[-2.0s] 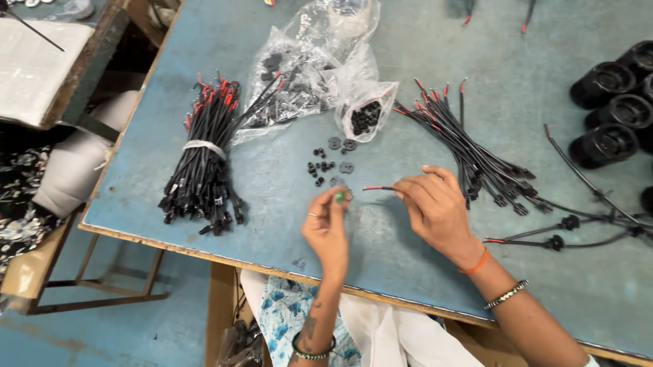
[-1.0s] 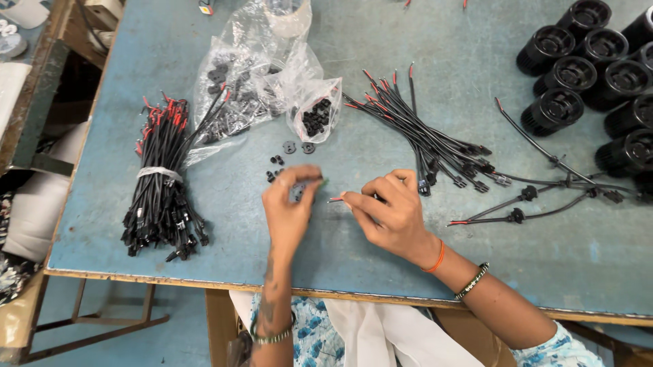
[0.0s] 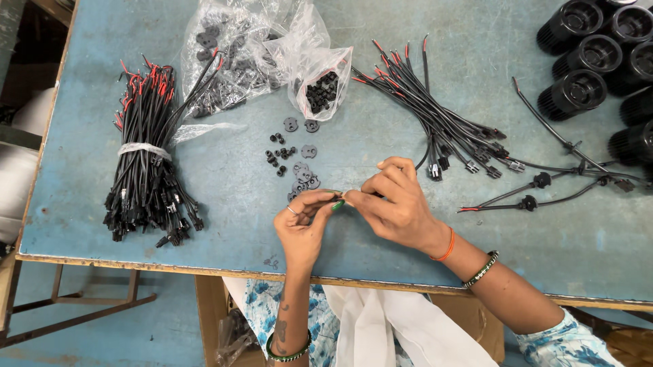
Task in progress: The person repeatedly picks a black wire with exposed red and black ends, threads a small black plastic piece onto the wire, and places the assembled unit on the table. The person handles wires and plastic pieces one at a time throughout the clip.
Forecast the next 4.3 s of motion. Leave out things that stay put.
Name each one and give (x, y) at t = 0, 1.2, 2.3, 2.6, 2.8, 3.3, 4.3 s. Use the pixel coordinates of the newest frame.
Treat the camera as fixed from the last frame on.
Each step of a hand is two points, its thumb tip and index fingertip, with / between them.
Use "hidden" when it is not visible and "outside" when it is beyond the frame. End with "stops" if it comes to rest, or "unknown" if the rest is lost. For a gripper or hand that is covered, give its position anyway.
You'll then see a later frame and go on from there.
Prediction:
black wire with red tip: (375, 195) (380, 194) (416, 192) (510, 179) stops
black wire with red tip: hidden hidden hidden hidden hidden (447, 119) (405, 159)
small black plastic grommet: (338, 199) (341, 214) (441, 199) hidden hidden hidden hidden
left hand: (333, 204)/(330, 194) (330, 214)/(333, 211) (297, 219)/(303, 213) (289, 208)/(291, 202) (293, 209)/(293, 204) (295, 209)/(293, 201) (311, 183)/(300, 168)
right hand: (352, 202)/(349, 196) (346, 224)/(346, 211) (429, 208)/(435, 195) (513, 176)/(521, 157) (438, 121)/(445, 112) (427, 99)/(428, 90) (347, 199)/(345, 189)

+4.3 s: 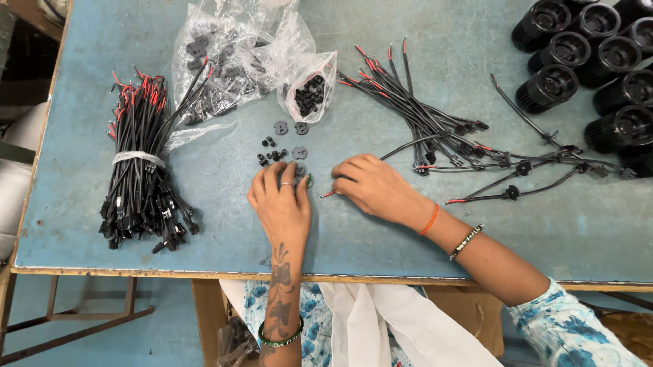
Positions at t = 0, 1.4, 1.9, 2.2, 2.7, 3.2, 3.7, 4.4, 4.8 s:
black wire with red tip: (393, 153) (386, 174) (388, 173) (390, 174) (379, 175) (374, 184) (375, 185) (372, 185) (381, 182)
black plastic disc: hidden (323, 186) (327, 188) (330, 190) (328, 189) (330, 190) (336, 191) (330, 185) (336, 193)
left hand: (304, 181)/(293, 167) (324, 193)/(321, 189) (327, 196)/(322, 192) (326, 198)/(323, 193) (327, 198)/(323, 195) (328, 198)/(325, 196) (332, 201)/(330, 197) (319, 197)/(323, 186) (334, 204)/(330, 200)
right hand: (340, 194)/(337, 185) (337, 189)/(339, 180) (339, 191)/(338, 183) (346, 192)/(339, 185) (344, 188)/(328, 174) (342, 193)/(330, 175) (346, 193)/(334, 158) (346, 188)/(346, 183) (349, 198)/(347, 192)

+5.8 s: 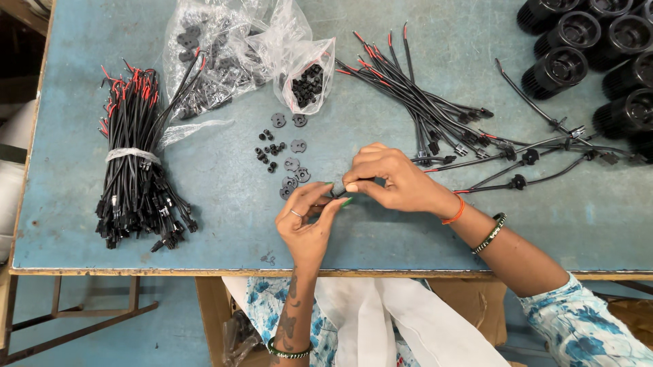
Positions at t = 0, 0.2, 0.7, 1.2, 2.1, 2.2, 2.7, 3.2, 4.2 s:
black wire with red tip: (383, 175) (382, 179) (382, 181) (379, 175) (378, 164) (356, 171) (363, 157) (368, 164) (377, 170)
black plastic disc: (338, 190) (339, 190) (336, 192) (351, 179) (357, 166) (358, 165) (361, 158) (364, 164) hidden
small black plastic grommet: hidden hidden hidden hidden hidden hidden hidden (272, 168) (331, 184)
right hand: (352, 191)/(348, 186) (352, 194)/(348, 188) (350, 195)/(346, 189) (345, 194)/(340, 180) (330, 190)/(323, 173) (334, 191)/(325, 177) (362, 171)/(337, 162) (362, 174)/(335, 167) (345, 185)/(340, 179)

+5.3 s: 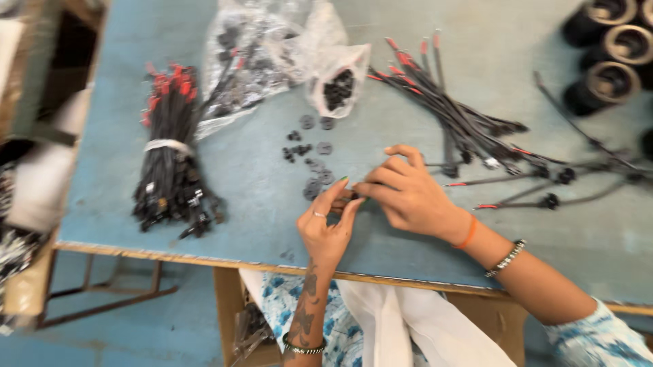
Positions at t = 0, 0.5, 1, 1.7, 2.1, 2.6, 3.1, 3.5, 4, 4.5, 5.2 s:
black wire with red tip: (393, 177) (399, 179) (393, 187) (380, 195) (377, 192) (404, 163) (528, 184) stops
black wire with red tip: hidden hidden hidden hidden hidden hidden hidden (431, 117) (398, 141) (387, 182) (413, 161)
black plastic disc: hidden hidden hidden hidden (378, 191) (416, 153) (541, 178) stops
small black plastic grommet: (350, 194) (357, 194) (362, 195) (376, 194) (375, 192) hidden hidden hidden hidden hidden hidden
left hand: (354, 197)/(342, 181) (350, 191)/(358, 187) (335, 190)/(338, 194) (302, 196)/(303, 200) (284, 198)/(285, 201) (290, 195)/(290, 196) (296, 192)/(295, 190) (298, 191)/(297, 189) (312, 195)/(292, 169) (324, 196)/(331, 188) (320, 195)/(303, 183)
right hand: (381, 197)/(360, 190) (365, 200)/(361, 188) (365, 200)/(365, 191) (375, 203)/(376, 192) (377, 200)/(377, 189) (406, 173)/(406, 164) (534, 142)/(544, 125) (421, 113)/(429, 107) (419, 139)/(416, 135) (346, 205)/(331, 186) (356, 180)/(352, 172)

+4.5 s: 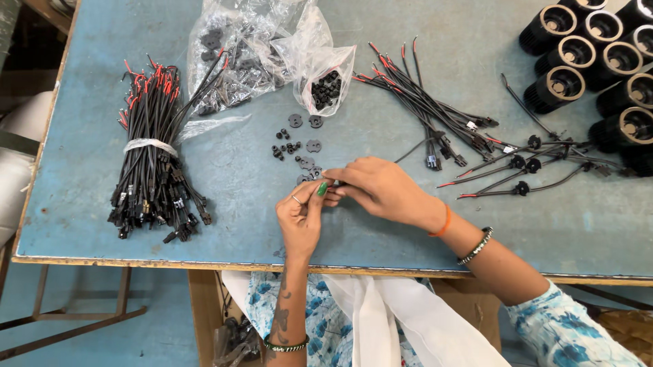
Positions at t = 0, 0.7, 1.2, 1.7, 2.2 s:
black wire with red tip: (383, 169) (407, 148) (407, 150) (405, 153) (401, 153)
black plastic disc: hidden (305, 183) (311, 187) (336, 170) (336, 173)
left hand: (320, 186)/(328, 178) (316, 186)/(299, 174) (309, 189)/(306, 186) (338, 174)/(330, 155) (339, 176)/(331, 172)
right hand: (345, 192)/(330, 174) (353, 168)/(349, 160) (352, 175)/(347, 168) (354, 178)/(353, 171) (352, 181)/(348, 173)

